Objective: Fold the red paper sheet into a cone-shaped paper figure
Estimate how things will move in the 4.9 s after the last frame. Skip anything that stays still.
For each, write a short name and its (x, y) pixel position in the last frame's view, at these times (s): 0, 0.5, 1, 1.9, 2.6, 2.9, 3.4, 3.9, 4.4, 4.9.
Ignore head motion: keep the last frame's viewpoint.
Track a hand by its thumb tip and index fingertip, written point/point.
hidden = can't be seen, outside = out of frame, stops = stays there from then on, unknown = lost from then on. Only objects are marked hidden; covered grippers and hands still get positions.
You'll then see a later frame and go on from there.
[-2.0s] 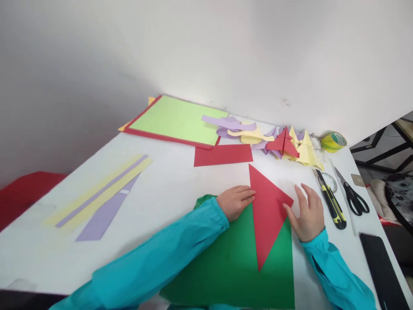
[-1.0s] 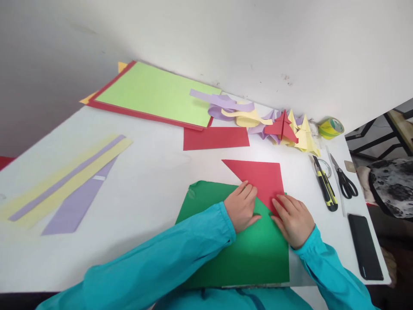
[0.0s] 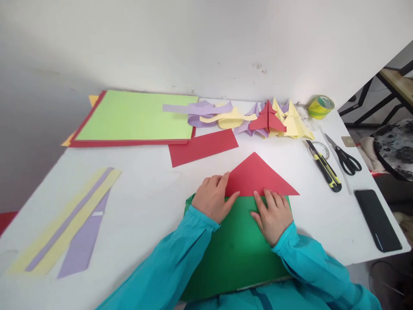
red triangular paper sheet: (254, 179) (252, 180) (251, 187) (247, 203) (247, 201) (247, 200) (247, 195) stops
left hand: (236, 188)/(228, 170) (225, 197)/(217, 175) (237, 215)/(228, 192) (244, 234)/(263, 206) (253, 230)/(265, 206) (255, 232)/(261, 199) (255, 232)/(264, 197) (253, 239)/(261, 202) (260, 247)/(262, 202) (261, 249)/(260, 203)
right hand: (252, 211)/(255, 192) (253, 213)/(255, 193) (253, 215)/(248, 209) (266, 221)/(262, 210) (263, 220)/(258, 195) (265, 223)/(258, 203) (267, 226)/(258, 214) (266, 241)/(258, 231) (265, 251)/(259, 241) (266, 241)/(259, 239)

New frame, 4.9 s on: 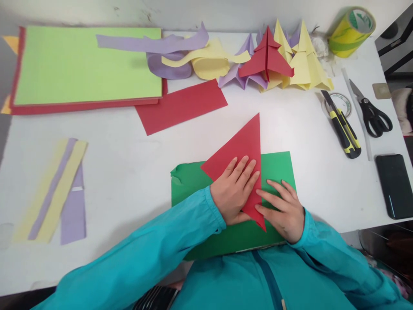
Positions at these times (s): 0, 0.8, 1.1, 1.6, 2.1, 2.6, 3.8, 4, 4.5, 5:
red triangular paper sheet: (243, 165) (242, 166) (243, 165) (243, 170) (246, 170) (241, 170) (245, 170) (245, 170) (249, 171) (249, 170)
left hand: (258, 218)/(258, 172) (255, 210)/(259, 172) (256, 210)/(263, 185) (253, 212)/(257, 214) (253, 214)/(257, 214) (255, 209)/(258, 207) (257, 204)/(262, 197) (258, 202)/(262, 190) (255, 204)/(263, 201) (259, 201)/(266, 191)
right hand: (264, 212)/(256, 210) (262, 221)/(256, 223) (262, 220)/(255, 219) (261, 215)/(256, 217) (264, 208)/(255, 211) (265, 206)/(256, 204) (265, 203)/(261, 203) (263, 203)/(262, 201) (266, 207)/(261, 208) (264, 204)/(261, 204)

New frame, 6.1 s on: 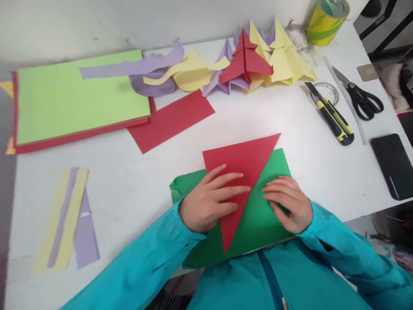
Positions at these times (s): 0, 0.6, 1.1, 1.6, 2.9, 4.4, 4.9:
red triangular paper sheet: (237, 172) (247, 159) (255, 160) (255, 158) (254, 157) (252, 156) (251, 155)
left hand: (232, 203)/(236, 209) (223, 190)/(226, 188) (252, 203)/(260, 192) (252, 211)/(261, 199) (255, 204)/(261, 197) (259, 205)/(262, 200) (260, 206)/(265, 200)
right hand: (273, 204)/(263, 200) (275, 187)/(276, 173) (269, 199)/(262, 186) (270, 214)/(258, 189) (264, 211)/(257, 207) (261, 214)/(260, 215) (251, 200)/(253, 204)

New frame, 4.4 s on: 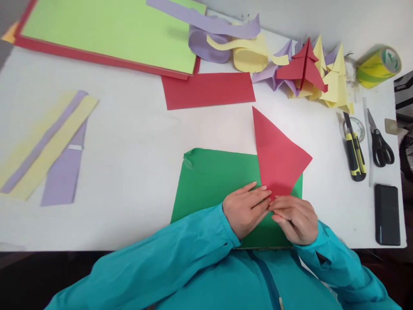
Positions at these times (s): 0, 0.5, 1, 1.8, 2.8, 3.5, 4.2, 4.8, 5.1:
red triangular paper sheet: (279, 159) (278, 157) (280, 157) (280, 158) (280, 159) (278, 160) (270, 158) (274, 161) (273, 162)
left hand: (270, 207)/(272, 203) (270, 208)/(274, 204) (266, 208)/(271, 203) (279, 205)/(273, 207) (276, 207)/(273, 208) (273, 207)/(275, 209) (268, 206)/(272, 206) (263, 203)/(267, 204) (262, 203)/(263, 193)
right hand: (272, 217)/(271, 218) (267, 200)/(268, 205) (264, 192)/(270, 197) (266, 185)/(273, 195) (267, 184)/(267, 183) (268, 186)/(265, 185) (260, 189)/(252, 192) (260, 174)/(255, 178) (259, 173)/(253, 176)

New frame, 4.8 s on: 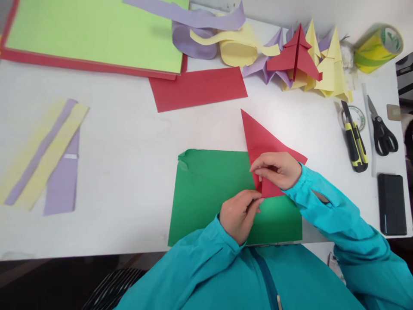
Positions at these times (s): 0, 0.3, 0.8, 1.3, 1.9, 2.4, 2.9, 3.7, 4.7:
red triangular paper sheet: (270, 157) (269, 157) (270, 158) (269, 159) (274, 169) (289, 193) (337, 198) hidden outside
left hand: (261, 200)/(266, 201) (261, 200)/(261, 190) (262, 201)/(267, 201) (261, 201)/(263, 196) (259, 203)/(268, 200) (253, 207)/(267, 204) (254, 197)/(250, 188) outside (243, 47)/outside
right hand: (256, 171)/(251, 175) (255, 170)/(248, 173) (255, 168)/(250, 170) (253, 165)/(248, 168) (272, 202)/(260, 168) (327, 169)/(307, 165) (301, 184)/(277, 182) unknown

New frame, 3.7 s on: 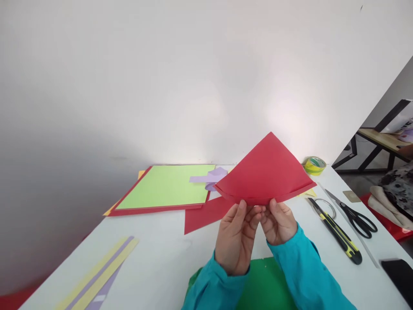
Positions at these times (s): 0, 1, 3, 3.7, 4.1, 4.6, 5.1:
red triangular paper sheet: (267, 175) (257, 185) (269, 258) (259, 181) (255, 178) (260, 183) (260, 191)
left hand: (247, 201)/(246, 203) (240, 207)/(248, 199) (230, 211)/(233, 216) (243, 208)/(247, 197) (249, 210)/(253, 206) (249, 207)/(260, 198) (247, 204)/(260, 194)
right hand: (270, 201)/(266, 201) (275, 195)/(264, 194) (281, 195)/(283, 219) (270, 203)/(267, 202) (273, 197)/(270, 201) (276, 194)/(265, 201) (276, 193)/(260, 199)

